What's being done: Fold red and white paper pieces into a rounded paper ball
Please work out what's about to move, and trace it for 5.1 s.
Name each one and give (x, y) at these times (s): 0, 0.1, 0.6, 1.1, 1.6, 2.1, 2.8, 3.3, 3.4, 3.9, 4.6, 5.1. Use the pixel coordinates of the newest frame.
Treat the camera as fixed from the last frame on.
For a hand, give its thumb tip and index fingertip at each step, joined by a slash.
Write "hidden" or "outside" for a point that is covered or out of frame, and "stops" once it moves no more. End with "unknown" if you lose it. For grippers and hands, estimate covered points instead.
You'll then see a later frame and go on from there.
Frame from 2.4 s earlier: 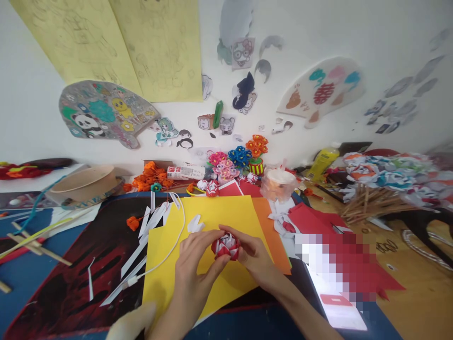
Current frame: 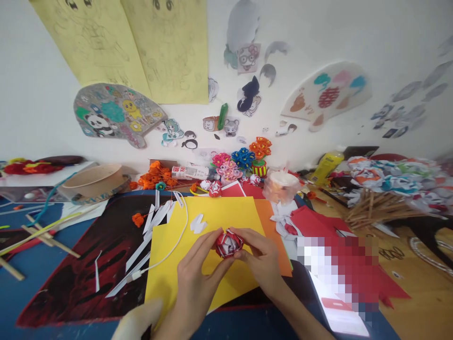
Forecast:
red and white paper ball: (228, 244) (228, 244) (226, 246) (225, 246) (222, 234) (230, 236) (232, 242) (231, 244) (231, 244) (227, 244) (217, 246) (224, 258)
left hand: (228, 254)/(222, 232) (228, 253)/(223, 231) (225, 252)/(228, 230) (226, 251)/(225, 231) (219, 250)/(221, 222) (226, 251)/(220, 236) (224, 253)/(226, 255) (222, 258)/(226, 259) (222, 258)/(225, 260) (221, 257)/(224, 262) (213, 253)/(216, 258) (218, 258)/(218, 264)
right hand: (232, 254)/(229, 232) (231, 254)/(228, 230) (230, 249)/(228, 231) (231, 248)/(230, 234) (223, 254)/(227, 221) (241, 236)/(229, 221) (237, 238)/(228, 227) (234, 237)/(225, 229) (234, 237)/(225, 230) (234, 235)/(222, 226) (335, 276)/(322, 256) (248, 242)/(241, 229)

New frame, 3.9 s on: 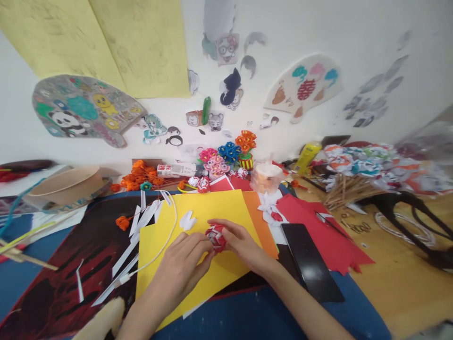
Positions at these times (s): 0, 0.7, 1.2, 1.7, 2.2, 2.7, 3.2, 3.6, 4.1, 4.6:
red and white paper ball: (216, 238) (207, 241) (214, 251) (210, 241) (209, 244) (211, 241) (211, 245) (211, 245) (210, 245) (211, 241)
left hand: (210, 251)/(214, 255) (203, 248)/(206, 252) (207, 252)/(208, 258) (205, 247)/(204, 254) (201, 251)/(203, 254) (201, 251)/(204, 252) (207, 253)/(203, 257) (207, 253)/(202, 257) (198, 246)/(202, 248) (202, 254)/(204, 257)
right hand: (223, 228)/(211, 221) (316, 255)/(306, 238) (236, 233)/(230, 221) (217, 235)/(206, 227) (213, 251)/(208, 230) (210, 252)/(210, 229) (210, 261)/(209, 232) (209, 260)/(207, 234) (216, 251)/(206, 237) (221, 241)/(206, 230)

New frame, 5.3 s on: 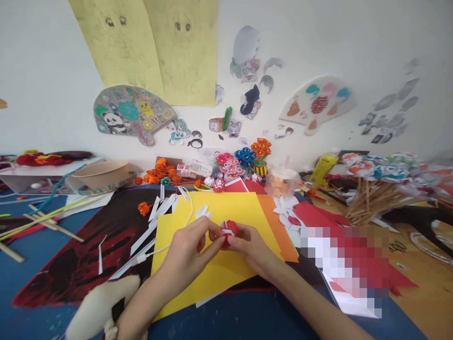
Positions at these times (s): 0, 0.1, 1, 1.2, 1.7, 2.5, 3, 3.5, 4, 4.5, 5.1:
right hand: (226, 240)/(220, 235) (225, 239)/(220, 236) (225, 244)/(221, 232) (225, 244)/(222, 233) (226, 247)/(223, 236) (236, 226)/(224, 216) (233, 230)/(223, 219) (224, 241)/(224, 224) (227, 241)/(224, 223) (226, 245)/(223, 225) (235, 229)/(221, 221)

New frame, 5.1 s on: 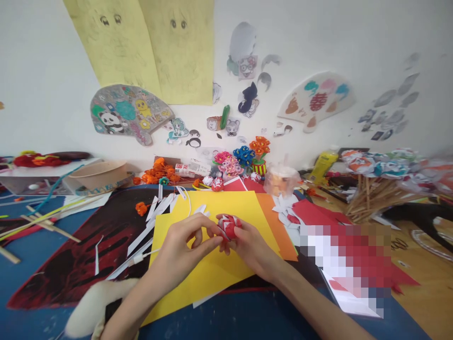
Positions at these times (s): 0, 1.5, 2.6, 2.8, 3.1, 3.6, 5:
left hand: (220, 236)/(220, 237) (219, 236)/(220, 239) (215, 227)/(215, 236) (217, 230)/(217, 234) (219, 234)/(218, 235) stops
right hand: (231, 228)/(218, 220) (222, 240)/(226, 224) (227, 238)/(227, 221) (231, 234)/(228, 219) (231, 235)/(225, 221) (231, 236)/(224, 221) (222, 245)/(216, 221)

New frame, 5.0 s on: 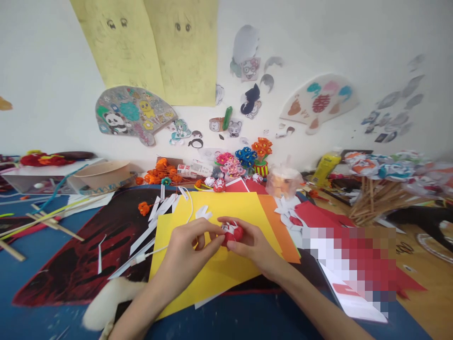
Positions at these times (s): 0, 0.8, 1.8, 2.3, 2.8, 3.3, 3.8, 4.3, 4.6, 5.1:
right hand: (225, 246)/(219, 221) (224, 256)/(216, 223) (231, 235)/(223, 212) (226, 241)/(218, 223) (223, 244)/(219, 228) (223, 243)/(218, 229) (224, 246)/(217, 220) (223, 247)/(217, 220) (229, 236)/(228, 215) (233, 230)/(224, 215)

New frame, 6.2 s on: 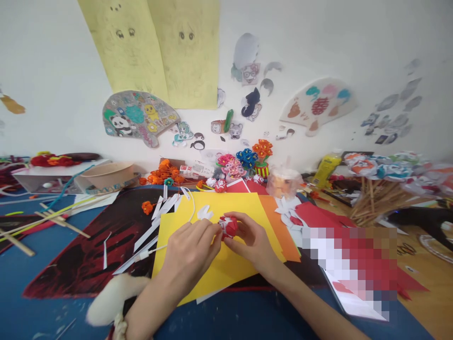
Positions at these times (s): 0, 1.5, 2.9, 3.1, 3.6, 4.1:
left hand: (218, 233)/(219, 236) (214, 225)/(214, 230) (218, 231)/(218, 242) stops
right hand: (224, 240)/(226, 218) (229, 239)/(226, 215) (226, 250)/(221, 222) (226, 251)/(221, 223) (224, 252)/(220, 224) (227, 249)/(222, 220)

